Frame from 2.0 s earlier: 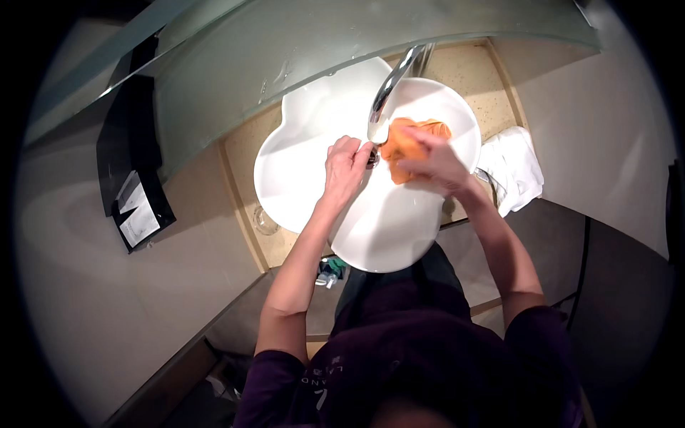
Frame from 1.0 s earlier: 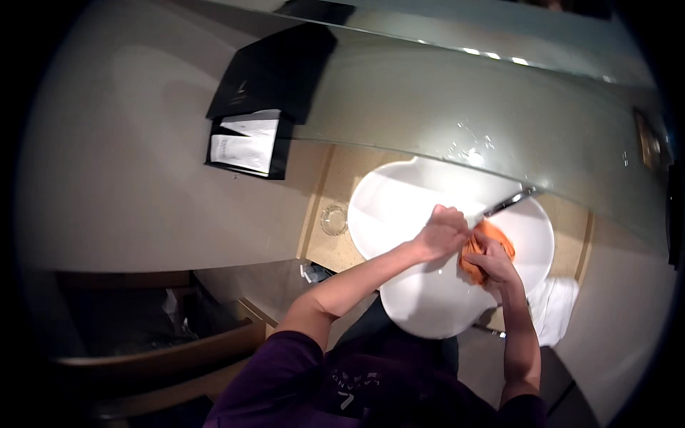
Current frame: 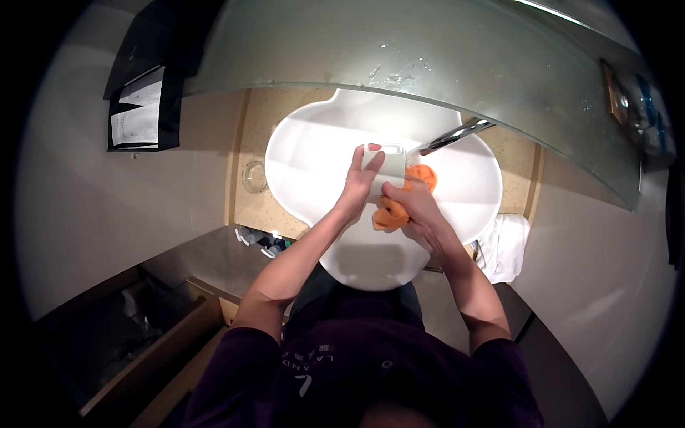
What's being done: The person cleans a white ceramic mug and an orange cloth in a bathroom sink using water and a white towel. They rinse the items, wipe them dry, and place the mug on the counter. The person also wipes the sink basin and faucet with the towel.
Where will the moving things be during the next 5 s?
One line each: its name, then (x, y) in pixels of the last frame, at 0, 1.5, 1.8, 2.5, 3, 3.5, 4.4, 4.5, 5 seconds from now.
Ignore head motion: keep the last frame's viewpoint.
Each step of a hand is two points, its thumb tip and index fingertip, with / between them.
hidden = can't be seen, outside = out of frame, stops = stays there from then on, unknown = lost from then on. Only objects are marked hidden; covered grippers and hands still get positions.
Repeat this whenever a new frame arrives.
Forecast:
white ceramic mug: (386, 171) (398, 163) (398, 168) (421, 183) (436, 191) (422, 181) hidden hidden hidden
left hand: (379, 160)/(374, 148) (386, 143)/(406, 161) (396, 139)/(402, 148) (432, 159)/(414, 159) (323, 197)/(311, 196) (316, 301)/(298, 284) (224, 306)/(219, 301) (219, 306)/(215, 302) (167, 286)/(167, 285)
right hand: (382, 187)/(380, 185) (392, 242)/(388, 238) (335, 272)/(314, 259) (424, 198)/(444, 174) (425, 199)/(446, 171) (413, 190)/(432, 158) (404, 188)/(429, 158) (396, 195)/(420, 167) (253, 244)/(255, 242)

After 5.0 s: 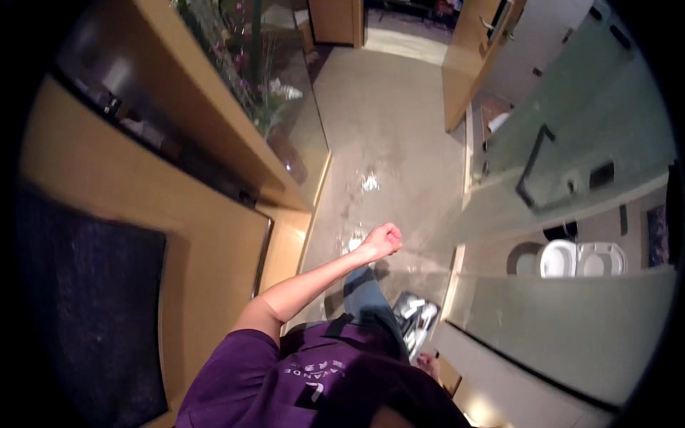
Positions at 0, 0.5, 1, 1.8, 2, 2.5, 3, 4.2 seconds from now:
black walkie-talkie: hidden hidden (185, 19) (185, 19) (185, 19) (185, 19) (185, 19) outside
left hand: (395, 244)/(392, 237) (396, 103)/(401, 109) (341, 53)/(330, 56) (241, 61)/(233, 70) (227, 45)/(220, 51) (211, 31)/(208, 33) (190, 29)/(183, 32) outside
right hand: (421, 353)/(424, 357) (401, 94)/(390, 99) (428, 97)/(427, 99) (277, 29)/(275, 30) (265, 26)/(263, 28) (242, 21)/(241, 21) (229, 21)/(231, 22) (219, 34)/(221, 33)

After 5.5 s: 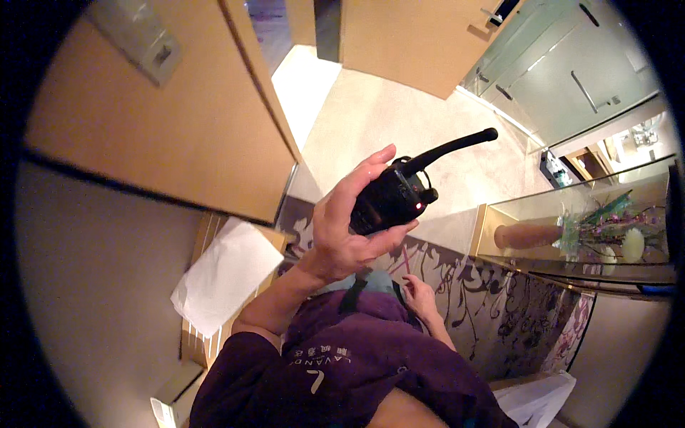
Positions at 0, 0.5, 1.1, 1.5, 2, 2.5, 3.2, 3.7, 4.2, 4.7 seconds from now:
black walkie-talkie: (392, 199) (400, 20) outside outside outside (143, 10) hidden hidden (143, 21) (143, 21)
left hand: (405, 229)/(383, 166) (410, 53)/(392, 19) outside outside outside (146, 10)/(140, 15) (158, 8)/(153, 11) (139, 19)/(136, 22) (106, 54)/(106, 54) (125, 49)/(122, 51)
right hand: (403, 288)/(403, 277) (425, 188)/(425, 181) (385, 63)/(380, 59) (361, 44)/(357, 43) (300, 28)/(296, 28) (273, 14)/(269, 15) (265, 50)/(271, 50) (294, 70)/(297, 71) (301, 53)/(299, 51) (285, 43)/(285, 43)

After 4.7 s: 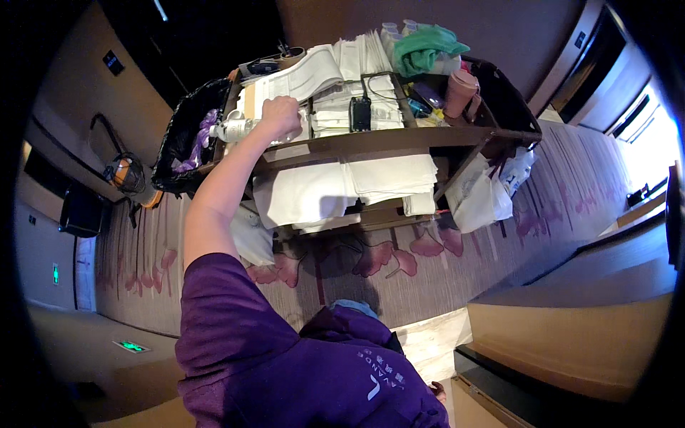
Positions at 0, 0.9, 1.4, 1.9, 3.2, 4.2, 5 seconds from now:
long white amenity packet: hidden (274, 91) (461, 331) outside hidden hidden hidden
left hand: (291, 124)/(287, 121) (285, 93)/(285, 90) (491, 314)/(489, 312) outside unknown
right hand: (427, 390)/(431, 384) (395, 399)/(399, 395) (412, 389)/(421, 382) outside unknown

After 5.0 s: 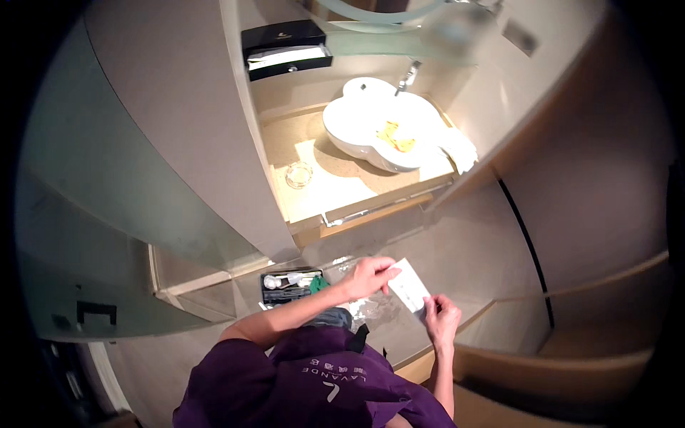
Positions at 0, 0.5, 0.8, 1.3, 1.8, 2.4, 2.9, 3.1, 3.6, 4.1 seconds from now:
white ceramic mug: hidden hidden (407, 139) (407, 139) (407, 139) (407, 139) (407, 139) (397, 135) (393, 113) (389, 114)
orange cloth: (395, 137) (395, 137) (395, 137) (395, 137) (395, 137) (395, 137) (395, 137) (395, 137) (398, 137) (413, 120)
long white amenity packet: (411, 290) (343, 53) (276, 53) (270, 62) (274, 55) hidden hidden hidden hidden hidden
left hand: (397, 271)/(398, 272) (304, 105)/(299, 106) (282, 74)/(279, 83) (288, 75)/(287, 80) (292, 73)/(290, 77) (317, 73)/(303, 71) (403, 138)/(394, 140) (390, 133)/(389, 143) (388, 110)/(388, 120) (388, 118)/(390, 125)
right hand: (430, 298)/(434, 301) (375, 62)/(382, 65) (295, 57)/(299, 53) (287, 61)/(291, 56) (303, 52)/(297, 50) (431, 153)/(429, 153) (424, 135)/(422, 134) (428, 136)/(426, 135) (399, 158)/(397, 152) (423, 112)/(414, 113)

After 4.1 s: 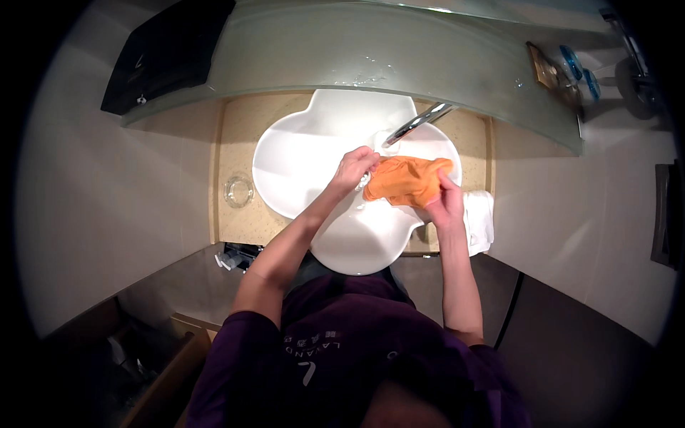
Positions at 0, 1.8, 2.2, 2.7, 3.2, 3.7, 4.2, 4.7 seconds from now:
white ceramic mug: (382, 146) (374, 148) (371, 150) (363, 171) (390, 167) (383, 141) (366, 157) (349, 156)
orange cloth: (407, 181) (389, 184) (382, 187) (382, 177) (390, 192) (390, 195) (386, 185) (388, 198)
left hand: (375, 152)/(375, 163) (358, 141)/(358, 157) (352, 143)/(361, 155) (345, 159)/(340, 170) (376, 154)/(368, 165) (366, 150)/(365, 158) (352, 171)/(351, 170) (331, 167)/(333, 168)
right hand: (439, 169)/(426, 160) (400, 175)/(405, 160) (399, 172)/(392, 156) (388, 147)/(375, 140) (415, 148)/(394, 152) (399, 192)/(402, 178) (407, 175)/(410, 163) (416, 196)/(408, 194)

